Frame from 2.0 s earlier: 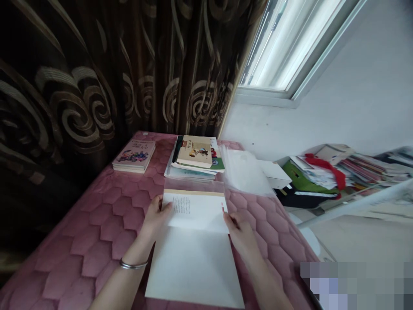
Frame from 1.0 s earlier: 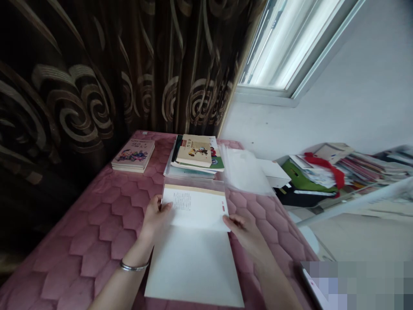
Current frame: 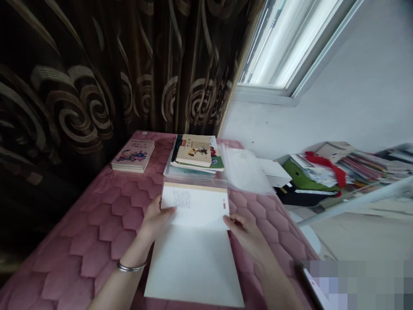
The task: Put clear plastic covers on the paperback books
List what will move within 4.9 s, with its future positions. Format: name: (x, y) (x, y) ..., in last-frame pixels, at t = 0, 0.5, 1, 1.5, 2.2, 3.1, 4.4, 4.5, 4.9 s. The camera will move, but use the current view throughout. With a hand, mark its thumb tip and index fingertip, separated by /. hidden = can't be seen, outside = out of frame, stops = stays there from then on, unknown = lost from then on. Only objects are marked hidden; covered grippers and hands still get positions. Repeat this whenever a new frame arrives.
right hand: (224, 216)/(225, 226) (224, 217)/(225, 226) (223, 216)/(227, 225) (221, 211)/(222, 217) (223, 213)/(226, 224) (221, 212)/(222, 218) (223, 213)/(221, 218) (223, 212)/(224, 222) (222, 213)/(227, 225)

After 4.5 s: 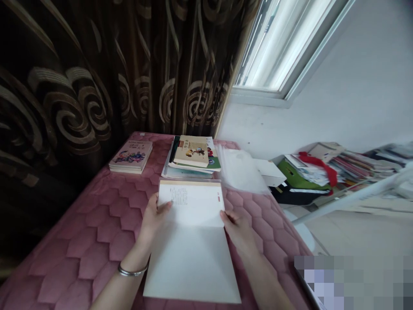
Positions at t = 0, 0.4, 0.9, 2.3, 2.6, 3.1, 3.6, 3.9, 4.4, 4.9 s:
left hand: (172, 202)/(164, 196) (172, 201)/(166, 196) (172, 202)/(165, 196) (163, 217)/(155, 218) (162, 215)/(156, 212) (167, 225)/(166, 213) (167, 224)/(167, 211) (167, 222)/(165, 207) (168, 214)/(166, 207) (167, 213)/(165, 213)
right hand: (220, 211)/(221, 221) (219, 212)/(224, 224) (220, 214)/(226, 225) (219, 218)/(222, 223) (219, 218)/(222, 223) (218, 227)/(217, 219) (214, 229)/(211, 226) (214, 222)/(214, 222) (215, 217)/(216, 221) (217, 212)/(223, 227)

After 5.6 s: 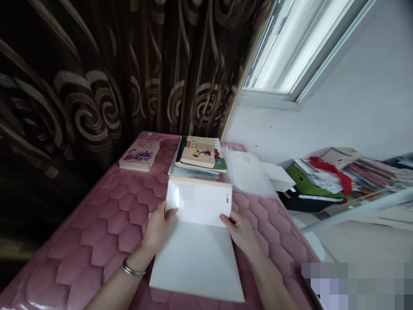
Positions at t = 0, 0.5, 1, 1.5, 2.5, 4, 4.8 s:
clear plastic book cover: (199, 199) (199, 199) (196, 200) (195, 203) (196, 203) (197, 203) (191, 203)
left hand: (172, 209)/(171, 209) (173, 209)/(170, 210) (172, 209)/(167, 200) (171, 210)/(171, 206) (201, 209)/(194, 191) (202, 204)/(181, 187) (181, 217)/(175, 204)
right hand: (221, 215)/(221, 221) (221, 219)/(219, 218) (220, 213)/(221, 219) (219, 214)/(213, 209) (219, 214)/(214, 210) (208, 200)/(217, 192) (207, 200)/(215, 191)

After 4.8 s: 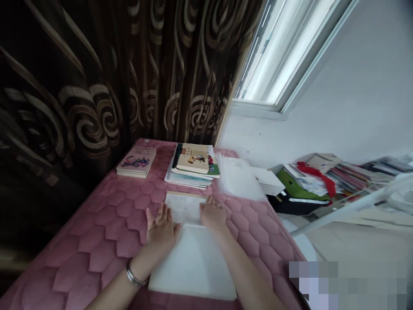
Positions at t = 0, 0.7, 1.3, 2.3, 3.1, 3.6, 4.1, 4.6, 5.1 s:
left hand: (178, 221)/(172, 209) (177, 223)/(173, 212) (177, 223)/(172, 211) (176, 222)/(170, 211) (219, 229)/(212, 214) stops
right hand: (203, 204)/(210, 196) (164, 200)/(176, 200) (163, 201)/(173, 204) (205, 213)/(212, 217) (213, 210)/(217, 211) (212, 195)/(221, 197) (211, 198)/(219, 203) (212, 204)/(216, 209) (215, 194)/(218, 199)

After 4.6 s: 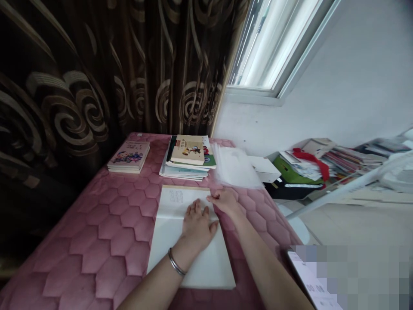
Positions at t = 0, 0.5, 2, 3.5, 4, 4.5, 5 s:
open paperback book with white pages: (188, 227) (189, 227) (188, 227) (189, 226) (192, 214) stops
clear plastic book cover: (185, 200) (186, 199) (189, 202) (192, 200) (213, 214) stops
left hand: (216, 221)/(207, 207) (216, 221)/(207, 207) (184, 201)/(171, 188) (201, 280)/(201, 267) (154, 208)/(159, 213) (158, 213)/(159, 216) (216, 251)/(220, 240)
right hand: (208, 196)/(213, 201) (211, 185)/(214, 190) (206, 195)/(205, 188) (195, 186)/(199, 190) (225, 208)/(225, 212) (226, 211)/(231, 218) (225, 212)/(232, 221)

